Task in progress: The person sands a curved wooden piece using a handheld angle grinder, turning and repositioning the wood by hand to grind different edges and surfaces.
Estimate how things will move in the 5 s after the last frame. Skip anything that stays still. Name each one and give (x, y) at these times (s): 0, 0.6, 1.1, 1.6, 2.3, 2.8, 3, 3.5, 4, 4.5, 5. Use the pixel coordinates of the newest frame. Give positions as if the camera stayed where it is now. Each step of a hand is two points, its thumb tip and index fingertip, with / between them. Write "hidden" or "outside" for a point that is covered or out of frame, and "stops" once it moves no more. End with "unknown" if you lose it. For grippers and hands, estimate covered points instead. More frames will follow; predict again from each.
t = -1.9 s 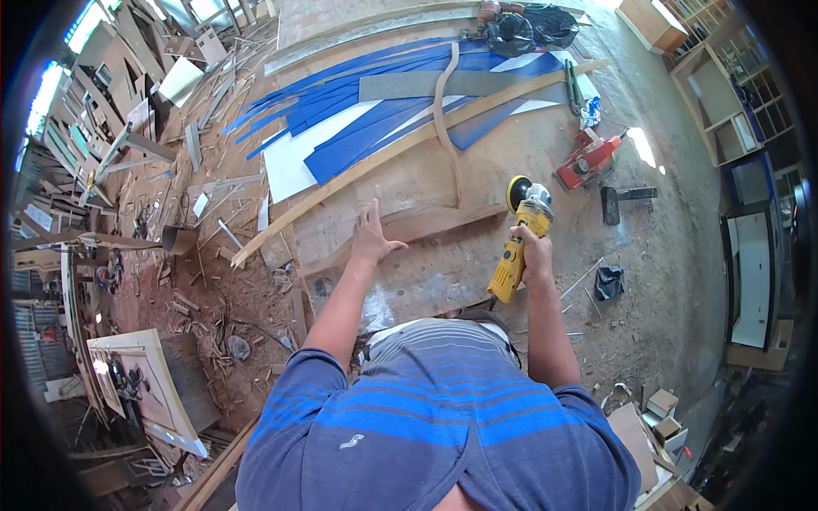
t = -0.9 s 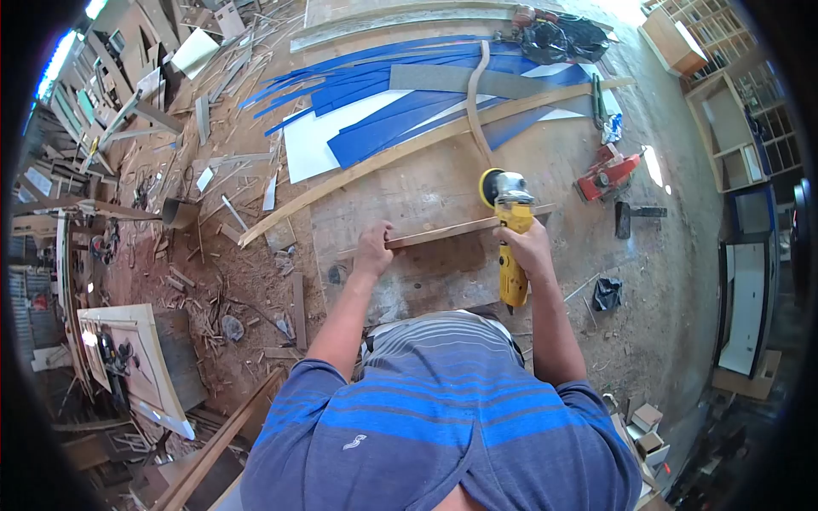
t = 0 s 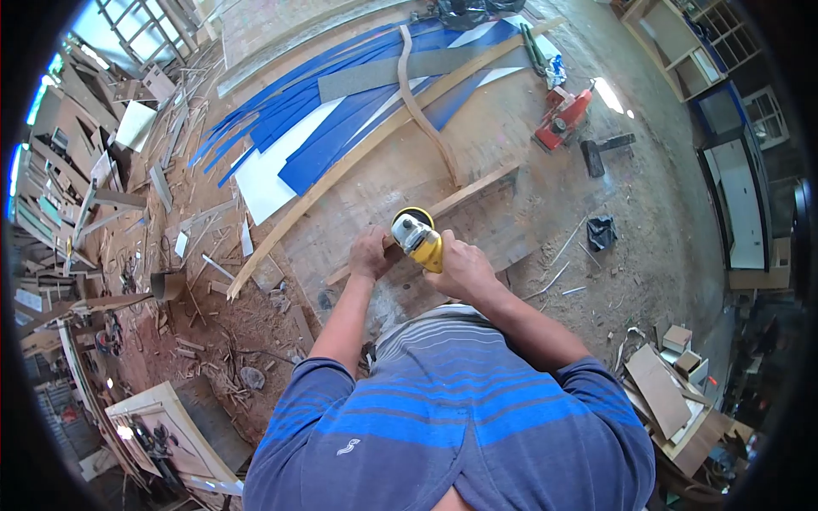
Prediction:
yellow angle grinder: (429, 252) (459, 232) (463, 231) (449, 237) (506, 212) (464, 222) (482, 220) (514, 204) (526, 189) (503, 212) (521, 198)
wide curved wooden piece: (432, 213) (413, 228) (416, 227) (405, 232) (426, 220) (414, 226) (426, 220) (430, 216) (433, 214) (440, 211) (449, 202)
left hand: (394, 246)/(384, 240) (399, 244)/(383, 241) (401, 243)/(383, 242) (400, 244)/(385, 241) (401, 243)/(386, 242) (404, 243)/(386, 243) (404, 244)/(386, 243) (403, 243)/(386, 242) (405, 242)/(387, 241) (433, 223)/(423, 210) (439, 218)/(431, 211)
right hand: (433, 271)/(449, 247) (455, 246)/(477, 225) (457, 245)/(479, 225) (449, 256)/(469, 232) (495, 216)/(511, 210) (464, 237)/(483, 218) (481, 233)/(499, 216) (505, 207)/(521, 200) (520, 200)/(539, 189) (496, 225)/(513, 210) (516, 207)/(535, 197)

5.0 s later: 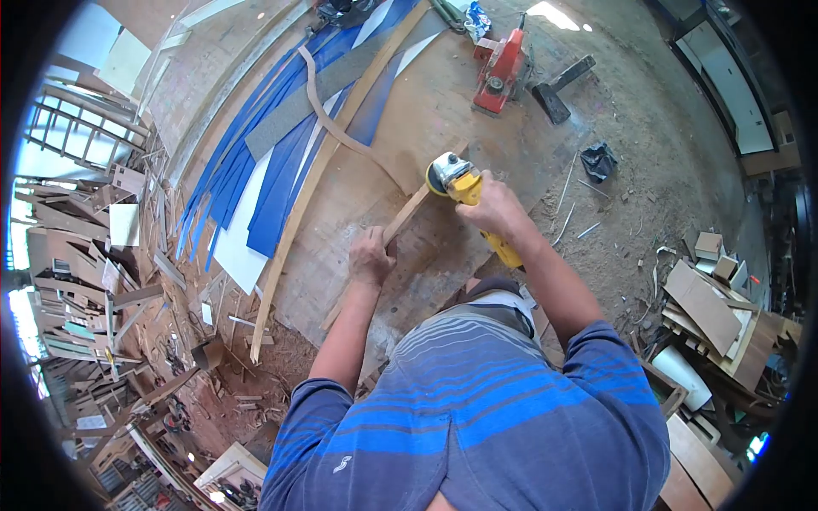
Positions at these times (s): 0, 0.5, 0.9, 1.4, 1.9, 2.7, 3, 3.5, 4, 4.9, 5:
yellow angle grinder: (468, 193) (475, 172) (472, 170) (471, 172) (484, 165) (435, 221) (454, 200) (492, 162) (438, 216) (497, 157) (481, 176)
wide curved wooden piece: (399, 220) (400, 218) (399, 221) (400, 219) (399, 222) (389, 236) (400, 221) (404, 216) (392, 232) (401, 221) (402, 220)
right hand: (463, 207)/(485, 184) (471, 186)/(491, 167) (466, 185)/(490, 164) (467, 187)/(490, 165) (475, 179)/(497, 160) (434, 240)/(447, 211) (450, 217)/(469, 193) (488, 176)/(508, 155) (439, 234)/(453, 206) (490, 172)/(511, 154) (474, 193)/(493, 173)

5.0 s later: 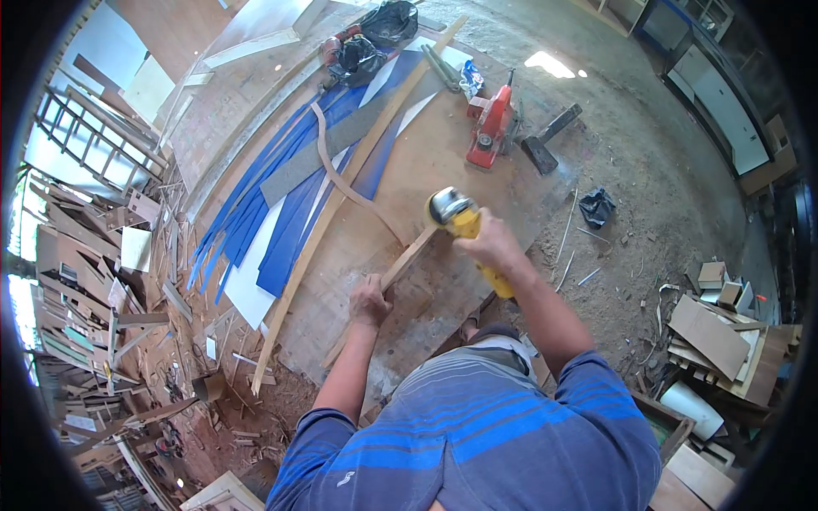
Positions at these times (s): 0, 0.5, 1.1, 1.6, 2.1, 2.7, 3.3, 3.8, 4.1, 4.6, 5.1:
yellow angle grinder: (467, 227) (451, 240) (502, 209) (504, 239) (498, 241) (466, 263) (416, 301) (403, 323) (422, 298) (448, 269) (398, 314)
wide curved wooden piece: (399, 268) (396, 269) (385, 266) (307, 294) (304, 304) (365, 306) (375, 315) (373, 324) (380, 307) (380, 306) (372, 318)
left hand: (392, 286)/(382, 283) (392, 287)/(382, 283) (375, 294)/(369, 284) (300, 325)/(296, 312) (298, 332)/(292, 322) (369, 313)/(359, 311) (371, 332)/(363, 332) (375, 326)/(367, 324) stops
right hand: (459, 243)/(479, 224) (451, 255)/(466, 233) (490, 214)/(504, 203) (492, 237)/(498, 228) (486, 240)/(490, 231) (452, 271)/(463, 253) (408, 316)/(423, 290) (405, 340)/(417, 313) (421, 314)/(436, 287) (437, 282)/(455, 260) (404, 330)/(415, 304)

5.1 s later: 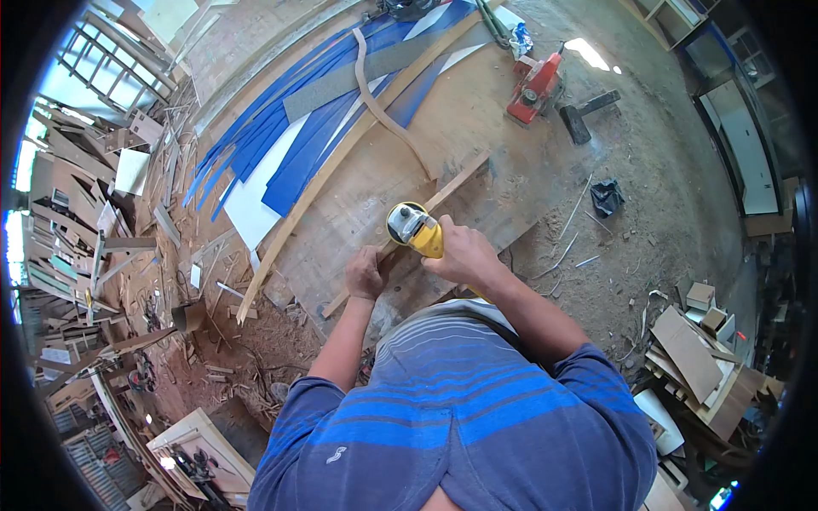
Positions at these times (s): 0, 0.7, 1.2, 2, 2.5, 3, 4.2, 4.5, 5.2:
yellow angle grinder: (428, 241) (487, 192) (527, 192) (544, 198) (531, 174) (516, 161) (507, 156) (517, 161) (532, 165)
wide curved wooden piece: (389, 248) (410, 228) (408, 207) (358, 196) (345, 206) (339, 215) (299, 196) stops
narrow wavy wooden piece: (374, 109) (374, 109) (374, 109) (374, 109) (374, 109) (374, 109) (374, 109) (370, 104) (397, 182)
left hand: (391, 255)/(382, 254) (393, 255)/(384, 251) (382, 242)/(365, 233) (329, 238)/(326, 235) (334, 233)/(324, 225) (313, 234)/(317, 225) (371, 164)/(362, 164) (401, 124)/(378, 122) (373, 252)/(366, 250)
right hand: (432, 259)/(447, 234) (483, 205)/(502, 186) (516, 197)/(540, 186) (536, 200)/(555, 189) (521, 178)/(532, 166) (509, 166)/(516, 154) (497, 161)/(512, 149) (508, 167)/(522, 155) (521, 170)/(534, 159)

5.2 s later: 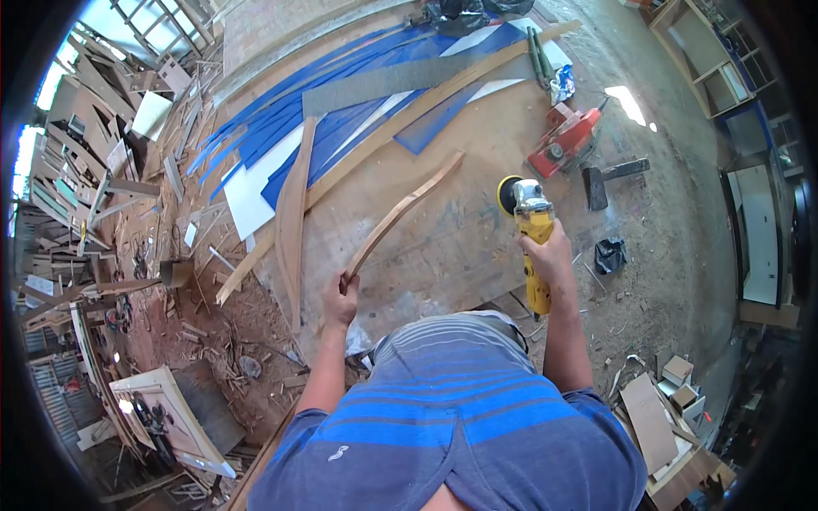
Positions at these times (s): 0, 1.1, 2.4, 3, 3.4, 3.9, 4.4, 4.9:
yellow angle grinder: (536, 234) (474, 252) (534, 255) (540, 257) (536, 257) (510, 237) (487, 230) (432, 240)
narrow wavy wooden piece: (394, 215) (409, 248) (394, 221) (392, 207) (358, 167) (317, 152) (310, 187) (300, 215)
left hand: (355, 278)/(349, 274) (405, 262)/(393, 262) (388, 231)/(372, 223) (360, 197)/(359, 216) (306, 142)/(311, 148) (280, 129)/(300, 135) (148, 171)/(208, 132) (140, 222)/(208, 187)
right hand: (522, 237)/(540, 227) (468, 267)/(486, 246) (521, 259)/(534, 244) (527, 262)/(538, 249) (524, 263)/(533, 247) (500, 245)/(503, 229) (481, 234)/(480, 217) (421, 226)/(415, 226)

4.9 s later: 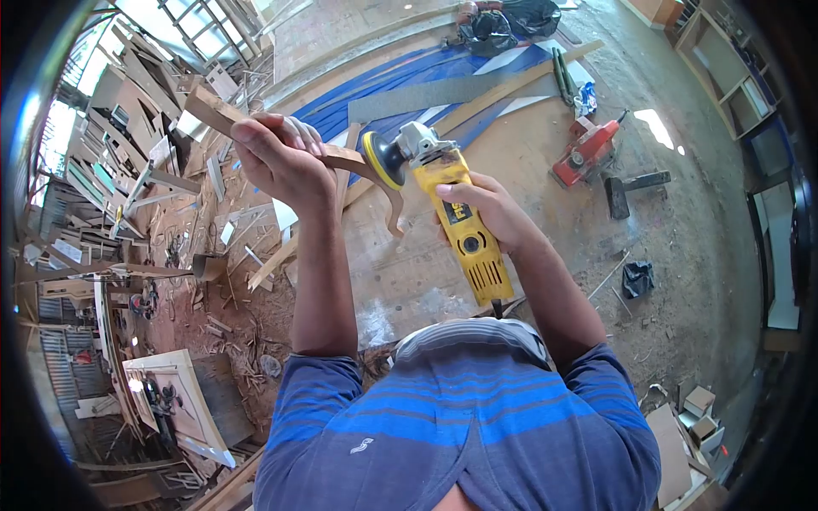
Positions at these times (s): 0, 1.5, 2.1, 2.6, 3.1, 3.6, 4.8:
yellow angle grinder: (452, 204) (459, 219) (459, 218) (459, 219) (455, 222) (459, 226) (438, 233)
narrow wavy wooden piece: (345, 158) (359, 164) (364, 163) (370, 159) (366, 159) (368, 158) (358, 164)
left hand: (226, 130)/(278, 127) (225, 134)/(281, 127) (229, 129)/(284, 123) (233, 119)/(285, 115) (229, 119)/(279, 116) (274, 118)/(318, 115) (292, 117)/(307, 139)
right hand: (443, 188)/(438, 194) (450, 200)/(445, 211) (450, 201)/(446, 210) (449, 199)/(445, 209) (448, 201)/(442, 215) (455, 204)/(447, 218) (432, 213)/(424, 226)

